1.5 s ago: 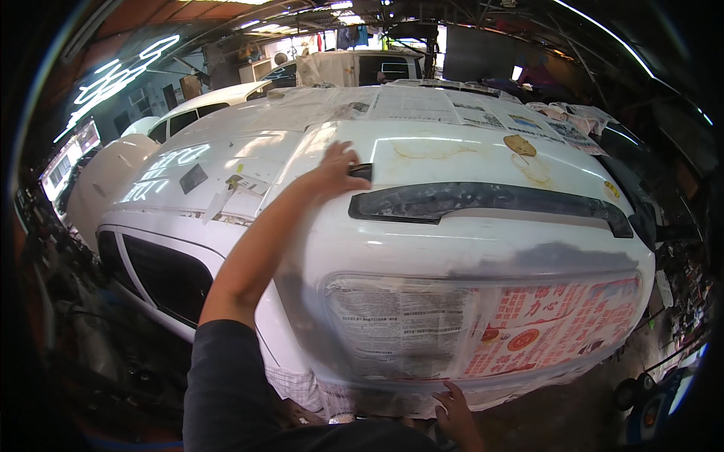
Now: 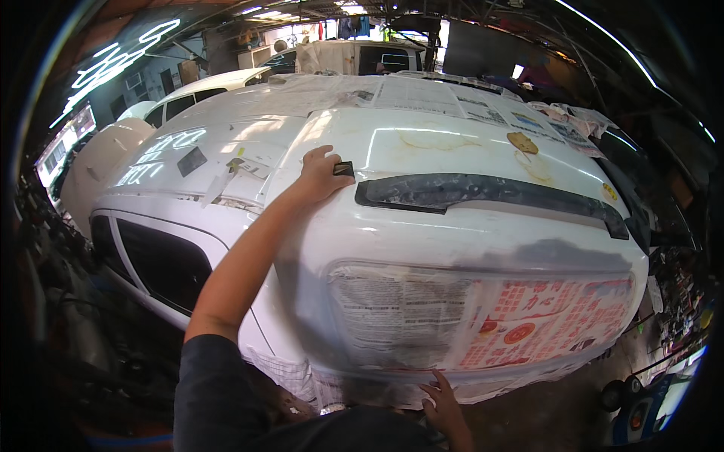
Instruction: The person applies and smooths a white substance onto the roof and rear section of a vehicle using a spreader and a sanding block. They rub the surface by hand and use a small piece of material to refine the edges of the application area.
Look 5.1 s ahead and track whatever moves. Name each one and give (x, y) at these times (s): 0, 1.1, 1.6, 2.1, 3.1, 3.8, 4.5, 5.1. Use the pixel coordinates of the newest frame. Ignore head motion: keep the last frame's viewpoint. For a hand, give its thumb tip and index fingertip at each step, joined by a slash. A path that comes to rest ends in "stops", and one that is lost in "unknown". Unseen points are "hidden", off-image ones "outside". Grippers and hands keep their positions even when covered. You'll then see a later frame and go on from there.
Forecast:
small dark sandpaper pad: (343, 168) (331, 189) (331, 178) (377, 295) (364, 225) (415, 227) (334, 219) (339, 188)
left hand: (350, 183)/(338, 168) (340, 190)/(323, 186) (341, 188)/(323, 181) (383, 289)/(373, 289) (221, 184)/(207, 173) (225, 182)/(208, 174) stops
right hand: (423, 403)/(420, 386) (414, 398)/(404, 384) (415, 428)/(414, 426) (389, 341)/(396, 304) (382, 229)/(364, 211) (428, 229)/(403, 215) (347, 224)/(350, 213) (336, 196)/(352, 190)

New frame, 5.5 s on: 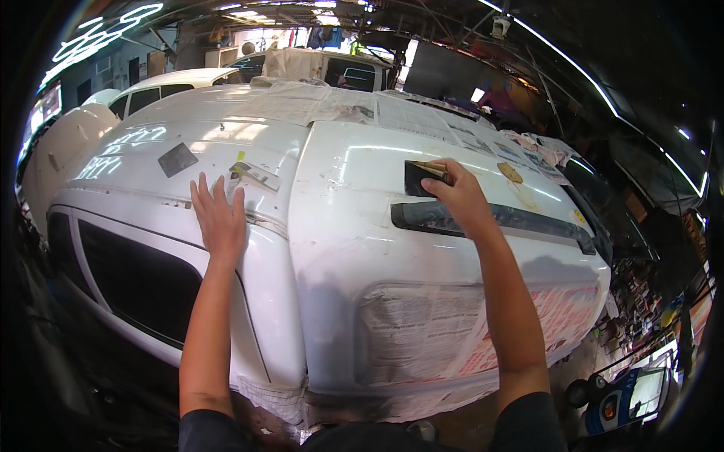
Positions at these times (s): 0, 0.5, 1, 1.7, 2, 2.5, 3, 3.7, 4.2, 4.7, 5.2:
small dark sandpaper pad: (424, 177) (392, 186) (385, 186) (387, 187) (385, 188) (386, 192) (379, 184) (392, 185) (348, 179) (337, 175) (336, 222)
right hand: (425, 183)/(432, 185) (390, 196)/(393, 182) (382, 194)/(394, 184) (382, 201)/(389, 188) (382, 203)/(393, 187) (386, 206)/(399, 189) (374, 198)/(386, 184) (380, 198)/(391, 182) (337, 193)/(350, 175) (329, 188)/(343, 173) (349, 220)/(341, 218)

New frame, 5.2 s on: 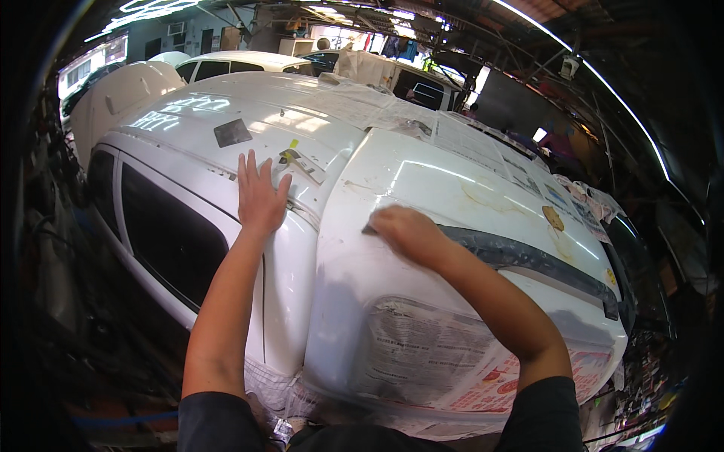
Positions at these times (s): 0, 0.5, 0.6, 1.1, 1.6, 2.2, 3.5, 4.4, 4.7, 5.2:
small dark sandpaper pad: (372, 227) (344, 210) (356, 230) (350, 199) (345, 174) (327, 203) (323, 213) (329, 201) (347, 214) (349, 237)
right hand: (386, 229)/(378, 225) (342, 246)/(349, 212) (348, 268)/(357, 226) (339, 216)/(349, 189) (335, 191)/(348, 176) (323, 225)/(333, 201) (307, 266)/(325, 224) (305, 246)/(332, 206) (316, 248)/(348, 213) (326, 221)/(358, 197)

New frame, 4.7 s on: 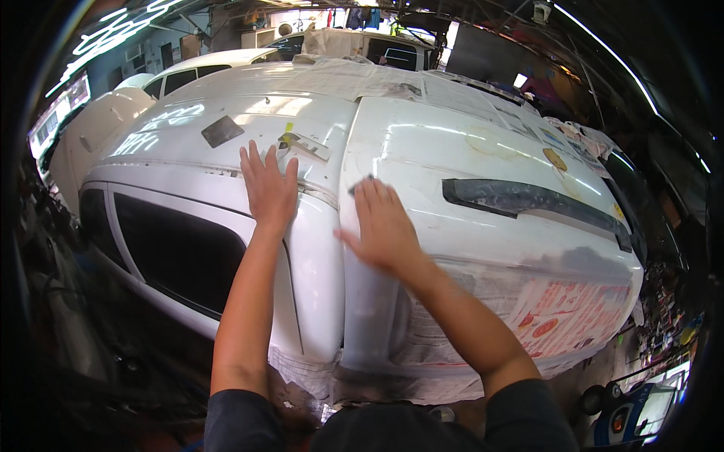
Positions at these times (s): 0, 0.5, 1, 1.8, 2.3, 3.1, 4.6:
small dark sandpaper pad: (361, 185) (369, 208) (378, 232) (439, 373) (429, 384) (411, 398) (389, 321)
left hand: (293, 163)/(271, 148) (297, 161)/(275, 146) (287, 165)/(271, 148) (425, 377)/(430, 369) (431, 384)/(424, 378) (386, 404)/(385, 400) (397, 319)/(392, 313)
right hand: (337, 226)/(361, 185) (340, 197)/(366, 167) (372, 256)/(368, 245) (444, 366)/(436, 355) (435, 390)/(434, 382) (424, 385)/(421, 385) (489, 317)/(486, 304)

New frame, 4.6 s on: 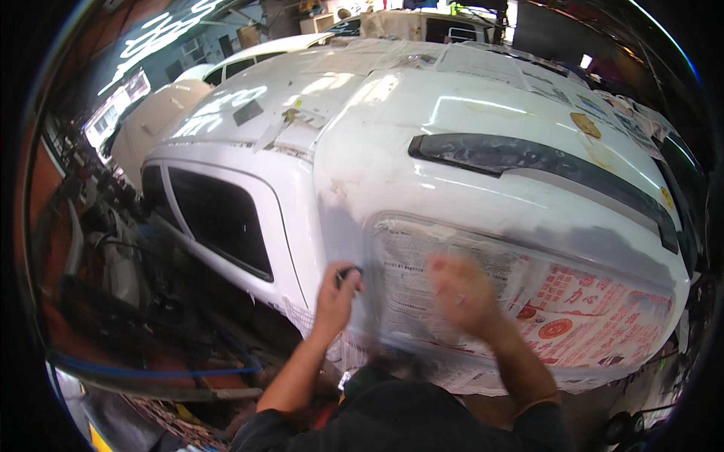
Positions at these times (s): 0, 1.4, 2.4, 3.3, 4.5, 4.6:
small dark sandpaper pad: (347, 275) (356, 116) (370, 119) (366, 118) (368, 118) (360, 120)
left hand: (354, 274)/(354, 268) (364, 124)/(363, 121) (369, 126)/(368, 122) (369, 123)/(366, 120) (372, 126)/(369, 122) (365, 127)/(362, 122)
right hand: (440, 288)/(435, 271) (539, 130)/(553, 117) stops

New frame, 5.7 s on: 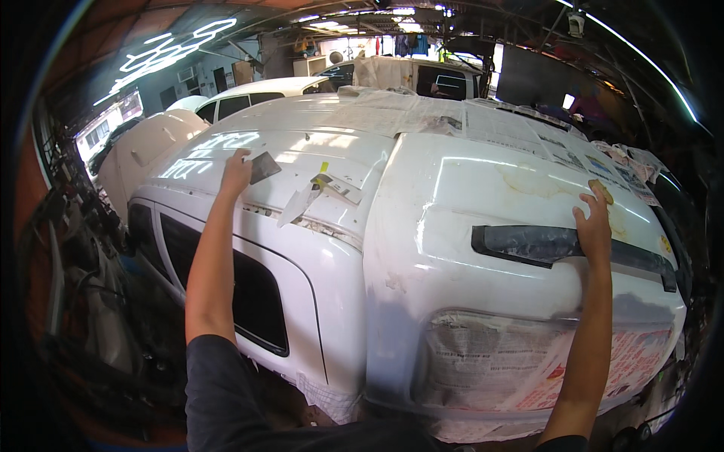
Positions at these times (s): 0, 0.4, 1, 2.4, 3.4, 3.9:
flat rectangular metal spreader: (262, 167) (276, 158) (265, 139) (445, 223) stops
left hand: (258, 158)/(255, 149) (296, 163)/(275, 164) (260, 132)/(257, 133) (362, 118)/(359, 107) (359, 118)/(356, 108) unknown
right hand: (581, 211)/(587, 198) (588, 216)/(593, 204) (586, 211)/(594, 197) (461, 231)/(447, 215) (455, 229)/(446, 215) (455, 231)/(446, 215)

